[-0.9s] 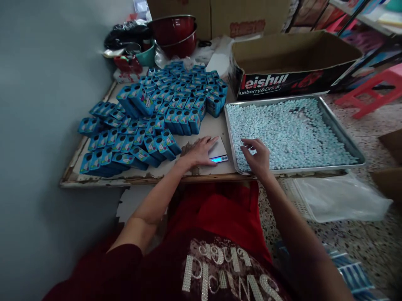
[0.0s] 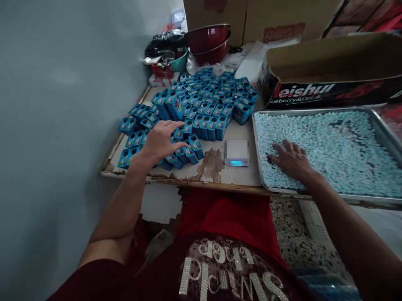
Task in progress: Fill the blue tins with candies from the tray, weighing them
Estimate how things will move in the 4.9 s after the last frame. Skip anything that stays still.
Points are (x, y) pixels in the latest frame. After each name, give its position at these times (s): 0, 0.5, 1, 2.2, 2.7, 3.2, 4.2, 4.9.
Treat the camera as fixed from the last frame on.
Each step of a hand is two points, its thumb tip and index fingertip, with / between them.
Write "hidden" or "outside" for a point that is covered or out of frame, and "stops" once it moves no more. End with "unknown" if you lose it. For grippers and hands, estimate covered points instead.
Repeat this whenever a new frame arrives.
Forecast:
blue candy tin: (196, 145) (199, 142) (202, 139) (240, 137) (235, 121) (242, 145) stops
handful of pale blue candies: hidden hidden (324, 146) (314, 145) (314, 144) (313, 146) (298, 146) hidden
left hand: (188, 146)/(188, 125) (203, 146)/(196, 138) (201, 147)/(206, 138) (236, 141)/(246, 129) (237, 125)/(240, 112) (235, 149)/(248, 133) (222, 144)/(222, 130) (234, 154)/(229, 136)
right hand: (271, 155)/(275, 147) (317, 128)/(307, 139) (317, 137)/(325, 143) (313, 139)/(312, 136) (313, 138)/(314, 138) (310, 138)/(310, 138) (292, 142)/(295, 140) (274, 150)/(275, 147)

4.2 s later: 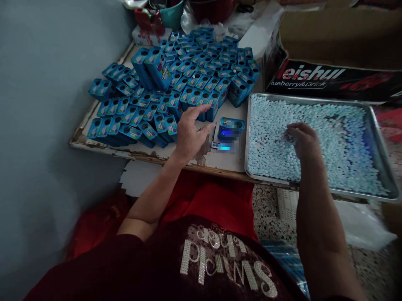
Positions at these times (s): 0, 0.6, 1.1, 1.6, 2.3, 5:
blue candy tin: (231, 127) (231, 127) (270, 125) (223, 125) (62, 130) (62, 130)
blue candy tin: (171, 126) (171, 126) (171, 126) (171, 126) (171, 126) (230, 125)
left hand: (210, 125)/(211, 107) (223, 138)/(220, 117) (257, 120)/(273, 123) (231, 130)/(224, 118) (213, 120)/(210, 104) unknown
right hand: (285, 131)/(288, 130) (264, 138)/(266, 135) (275, 125)/(274, 124) unknown

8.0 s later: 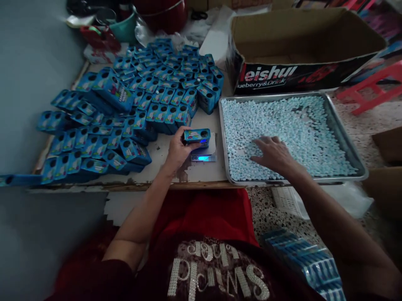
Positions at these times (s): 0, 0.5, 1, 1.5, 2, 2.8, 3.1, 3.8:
left hand: (204, 144)/(194, 133) (180, 145)/(172, 134) (179, 142)/(173, 134) (180, 146)/(177, 137) (179, 146)/(175, 137) (177, 147)/(174, 139) (176, 151)/(175, 144) (180, 137)/(175, 133)
right hand: (251, 155)/(251, 143) (255, 131)/(266, 135) (224, 134)/(229, 130) (203, 131)/(203, 134) (234, 133)/(231, 128) (224, 134)/(227, 132) (208, 134)/(205, 134) (206, 117)/(209, 115)

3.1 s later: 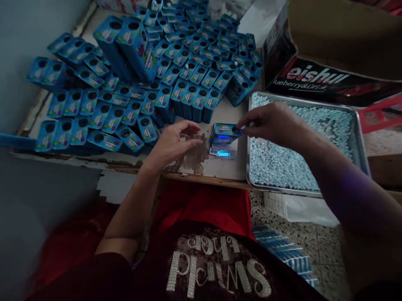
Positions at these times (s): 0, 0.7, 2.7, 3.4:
left hand: (203, 142)/(200, 133) (211, 128)/(206, 122) (223, 127)/(223, 123) (226, 129)/(226, 128)
right hand: (240, 131)/(237, 130) (245, 111)/(248, 109) unknown

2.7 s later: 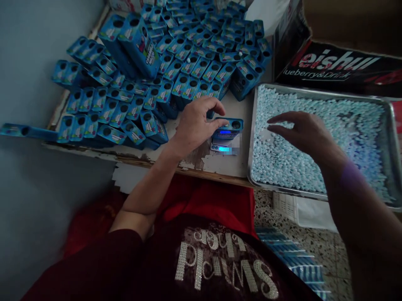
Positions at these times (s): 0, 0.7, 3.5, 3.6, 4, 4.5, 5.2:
blue candy tin: (229, 127) (230, 127) (25, 119) stops
handful of pale blue candies: hidden hidden hidden hidden hidden (285, 131) (255, 121)
left hand: (223, 121)/(222, 117) (227, 124)/(226, 122) (174, 153)/(178, 148) (177, 150)/(182, 146) (197, 138)/(201, 132) (235, 142)/(230, 114) (214, 140)/(208, 119)

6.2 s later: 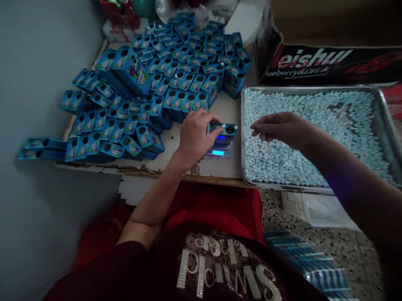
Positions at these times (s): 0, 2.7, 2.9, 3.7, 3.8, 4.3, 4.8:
blue candy tin: (224, 131) hidden (41, 133) stops
blue candy tin: hidden (216, 117) (222, 132) (221, 126) stops
handful of pale blue candies: hidden hidden hidden hidden hidden (259, 115) (241, 110)
left hand: (220, 128)/(219, 125) (63, 108)/(57, 105) (101, 104)/(94, 99) (183, 140)/(185, 136) (188, 142)/(189, 137) (199, 141)/(200, 133) (200, 143)/(199, 133)
right hand: (247, 127)/(252, 130) (225, 120)/(229, 118) (229, 133)/(230, 129) (266, 142)/(270, 141) (268, 140)/(271, 138) (250, 125)/(246, 121) (227, 122)/(228, 118)

